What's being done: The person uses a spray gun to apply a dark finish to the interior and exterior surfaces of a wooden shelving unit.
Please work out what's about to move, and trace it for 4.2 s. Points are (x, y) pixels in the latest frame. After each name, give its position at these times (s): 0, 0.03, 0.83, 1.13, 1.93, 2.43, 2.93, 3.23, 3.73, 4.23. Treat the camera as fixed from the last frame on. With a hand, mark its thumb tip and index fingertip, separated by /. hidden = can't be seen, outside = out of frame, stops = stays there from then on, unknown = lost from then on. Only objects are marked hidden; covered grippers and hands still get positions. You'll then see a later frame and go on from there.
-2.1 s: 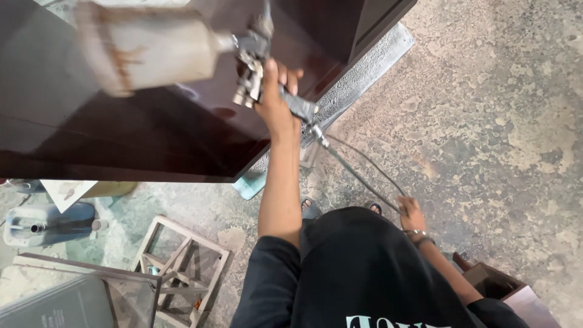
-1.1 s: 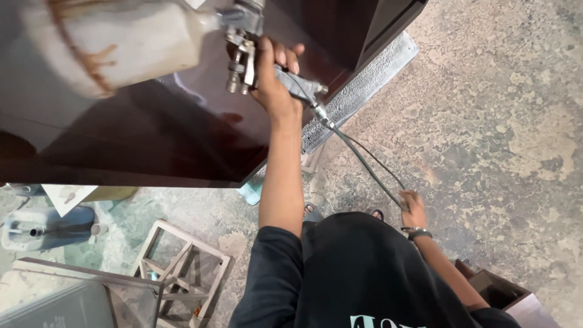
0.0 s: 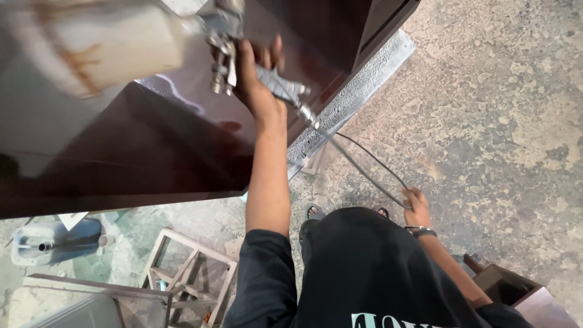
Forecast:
spray gun with white paint cup: (200, 29) (209, 37) (178, 7) (240, 69) (206, 13) (200, 24) (218, 46) (229, 52) (213, 1) (204, 16)
dark green air hose: (363, 171) (360, 176) (367, 157) (356, 187) (355, 162) (357, 149) (360, 161) (361, 158) (351, 144) (347, 133)
left hand: (243, 46)/(255, 56) (249, 55)/(258, 64) (224, 20)/(240, 33) (263, 76)/(264, 82) (243, 26)/(247, 34) (236, 36)/(240, 40) (245, 53)/(250, 60) (255, 57)/(257, 61) (234, 5)/(236, 8) (220, 2)/(223, 5)
right hand: (407, 201)/(402, 189) (408, 203)/(403, 192) (408, 193)/(403, 180) (413, 205)/(410, 197) (411, 176)/(407, 169) (415, 167)/(409, 159) (422, 168)/(417, 160) (423, 177)/(419, 169) (415, 158)/(411, 147) (411, 167)/(404, 154)

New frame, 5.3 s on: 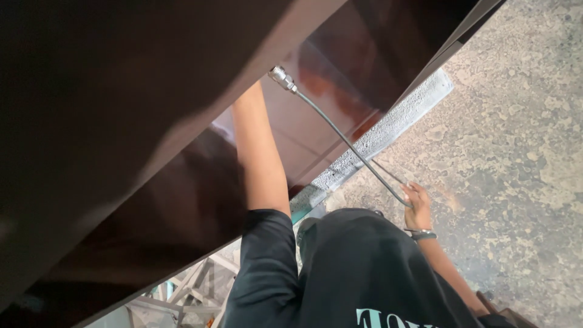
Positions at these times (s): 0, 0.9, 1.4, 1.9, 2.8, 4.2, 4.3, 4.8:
spray gun with white paint cup: hidden hidden hidden hidden hidden (392, 161) (412, 151) (495, 202)
dark green air hose: (351, 146) (341, 147) (342, 158) (342, 142) (342, 151) (337, 162) (343, 179) (418, 253)
left hand: (248, 62)/(251, 59) (252, 74)/(252, 72) (227, 75)/(227, 74) (216, 90)/(215, 91) (254, 51)/(252, 54) (393, 182)/(375, 162) (406, 181)/(378, 151) (395, 254)/(398, 225)
right hand: (408, 198)/(403, 186) (396, 200)/(388, 186) (401, 208)/(395, 194) (403, 190)/(398, 176) (411, 195)/(407, 182) (369, 193)/(363, 166) (392, 180)/(381, 160) (498, 192)/(490, 187)

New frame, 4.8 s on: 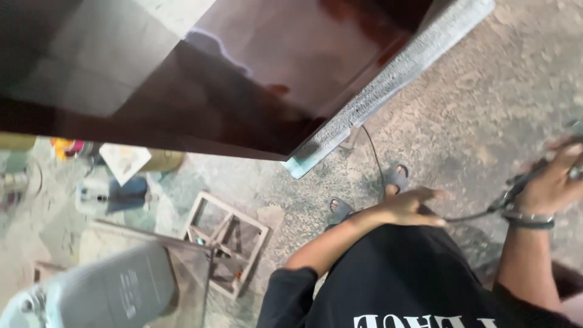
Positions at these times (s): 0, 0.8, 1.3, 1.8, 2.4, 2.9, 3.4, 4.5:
spray gun with white paint cup: (560, 162) (435, 96) (380, 80) (412, 31) (276, 75) (275, 73) (274, 70) (349, 42)
dark green air hose: (465, 219) (410, 232) (419, 223) (437, 202) (412, 216) (421, 192) (438, 204) (365, 199)
left hand: (440, 221)/(441, 191) (328, 210)/(320, 211) (324, 211)/(320, 213) (325, 218)/(321, 222) (315, 218)/(313, 222) (342, 213)/(343, 205) (339, 211)/(335, 212) (288, 207)/(296, 216)
right hand: (566, 150)/(555, 146) (447, 129)/(443, 126) (393, 107)/(393, 106) (414, 61)/(428, 59) (287, 87)/(294, 90) (314, 67)/(328, 65) (306, 81)/(307, 86) (351, 74)/(357, 75)

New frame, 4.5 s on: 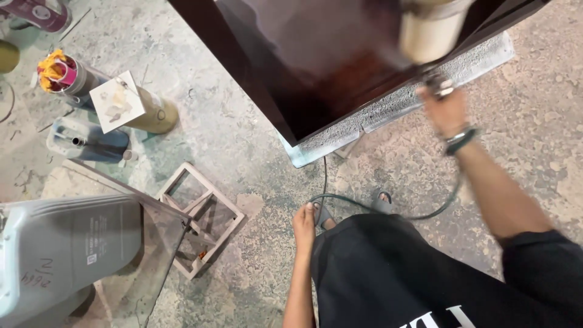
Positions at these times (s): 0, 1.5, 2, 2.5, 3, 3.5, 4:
spray gun with white paint cup: (428, 56) (356, 56) (331, 62) (343, 37) (377, 2) (385, 1) (365, 11)
dark green air hose: (396, 216) (347, 207) (331, 221) (302, 192) (367, 177) (369, 166) (367, 161)
left hand: (309, 203)/(315, 214) (268, 209)/(279, 220) (264, 206)/(273, 218) (278, 201)/(287, 212) (290, 213)/(296, 225) (298, 218)/(304, 225) (293, 221)/(299, 230)
right hand: (419, 89)/(423, 92) (364, 89)/(366, 82) (339, 90)/(335, 92) (358, 63)/(348, 69) (368, 35)/(373, 26) (374, 23)/(377, 12) (353, 24)/(359, 22)

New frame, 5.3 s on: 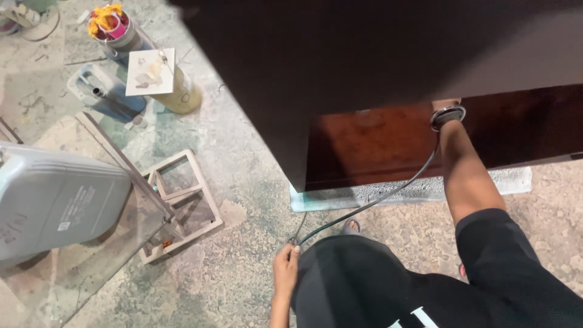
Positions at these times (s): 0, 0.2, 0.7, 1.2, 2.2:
dark green air hose: (378, 200) (351, 210) (393, 189) (413, 175) (413, 179)
left hand: (295, 246)/(293, 257) (271, 243)/(277, 248) (314, 239)/(314, 245) (342, 247)/(340, 248) (341, 246)/(338, 249)
right hand: (368, 82)/(375, 78) (366, 83)/(372, 80) (418, 53)/(417, 52) (468, 34)/(470, 32) (473, 38)/(474, 32)

